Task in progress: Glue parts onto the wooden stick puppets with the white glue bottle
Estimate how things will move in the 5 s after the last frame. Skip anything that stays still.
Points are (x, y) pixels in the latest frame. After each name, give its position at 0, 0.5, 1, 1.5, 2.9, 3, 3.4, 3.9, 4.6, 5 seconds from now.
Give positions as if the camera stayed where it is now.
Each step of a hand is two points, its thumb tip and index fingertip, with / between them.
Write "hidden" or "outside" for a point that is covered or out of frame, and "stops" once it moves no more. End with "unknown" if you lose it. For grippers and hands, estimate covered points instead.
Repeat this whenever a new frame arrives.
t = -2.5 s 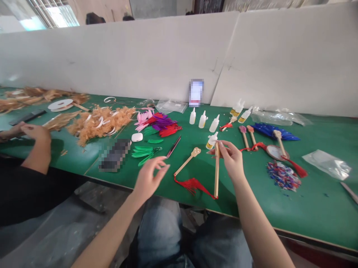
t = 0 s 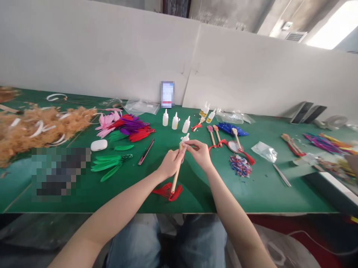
right hand: (184, 145)/(183, 144) (187, 141)/(188, 147) (191, 142)/(189, 145) (184, 144)/(188, 152) (186, 143)/(190, 150) (186, 143)/(190, 151) (187, 144)/(191, 153) (187, 142)/(191, 153) (186, 144)/(189, 155) (185, 144)/(190, 158)

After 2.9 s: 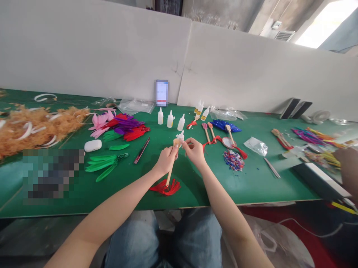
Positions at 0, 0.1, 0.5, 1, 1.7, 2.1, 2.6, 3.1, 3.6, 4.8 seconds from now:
left hand: (178, 145)/(176, 158) (180, 146)/(177, 160) (181, 148)/(178, 162) (180, 146)/(177, 159) (180, 146)/(178, 159) (181, 149)/(179, 162) (180, 146)/(180, 158) (181, 146)/(178, 159) (184, 150)/(180, 163) (184, 149)/(180, 162)
right hand: (181, 140)/(185, 147) (180, 141)/(185, 149) (182, 141)/(186, 150) (182, 139)/(186, 150) (180, 141)/(184, 152) (180, 141)/(185, 155) (181, 143)/(181, 153) (182, 143)/(183, 154) (183, 141)/(183, 150) (182, 140)/(183, 148)

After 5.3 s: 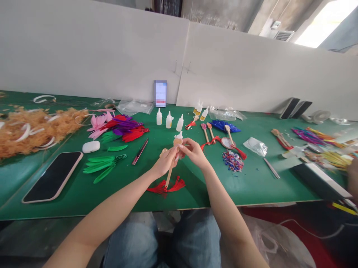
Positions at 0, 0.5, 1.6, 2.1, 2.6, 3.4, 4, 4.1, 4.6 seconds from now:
left hand: (176, 146)/(175, 159) (186, 154)/(183, 159) (186, 154)/(181, 159) (187, 155)/(183, 158) (186, 157)/(183, 161) (182, 155)/(177, 161) stops
right hand: (179, 145)/(179, 146) (180, 147)/(179, 147) (184, 139)/(183, 150) (180, 145)/(179, 151) (182, 141)/(185, 153) (179, 144)/(184, 149) stops

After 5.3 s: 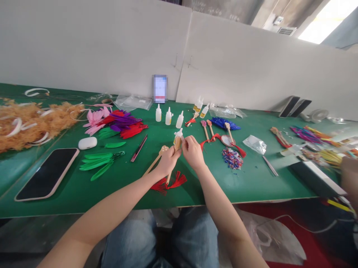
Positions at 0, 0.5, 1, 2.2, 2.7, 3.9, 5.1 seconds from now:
right hand: (183, 139)/(183, 146) (186, 137)/(187, 144) (180, 140)/(184, 148) (183, 140)/(188, 148) (189, 136)/(192, 144) (185, 138)/(186, 145) (181, 139)/(184, 148)

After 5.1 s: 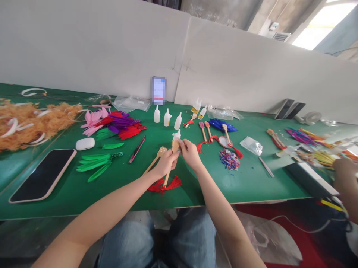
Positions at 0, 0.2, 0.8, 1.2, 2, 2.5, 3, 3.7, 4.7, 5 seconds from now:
wooden paw-shaped stick with red tassel: (170, 164) (170, 164) (170, 165) (172, 164) (170, 163) (171, 164) (184, 167) (179, 173) stops
left hand: (181, 152)/(175, 155) (181, 151)/(175, 155) (182, 153)/(176, 156) (183, 153)/(177, 157) (184, 151)/(175, 156) (185, 152)/(177, 158) (186, 157)/(187, 147) (182, 150)/(182, 150) (185, 157)/(185, 150) (184, 153)/(184, 150)
right hand: (179, 141)/(182, 149) (180, 139)/(182, 149) (180, 141)/(185, 149) (183, 141)/(183, 148) (224, 153)/(226, 158) (222, 152)/(218, 158) (176, 170)/(172, 169) (174, 173)/(170, 183) stops

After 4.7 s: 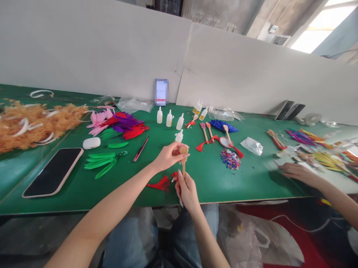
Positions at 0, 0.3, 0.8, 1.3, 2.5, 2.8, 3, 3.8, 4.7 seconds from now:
left hand: (188, 155)/(187, 149) (187, 151)/(186, 149) (184, 146)/(184, 149) (187, 153)/(188, 148) (186, 149)/(180, 151) (185, 148)/(180, 157) (184, 147)/(181, 157) (180, 147)/(176, 157) (177, 144)/(175, 155)

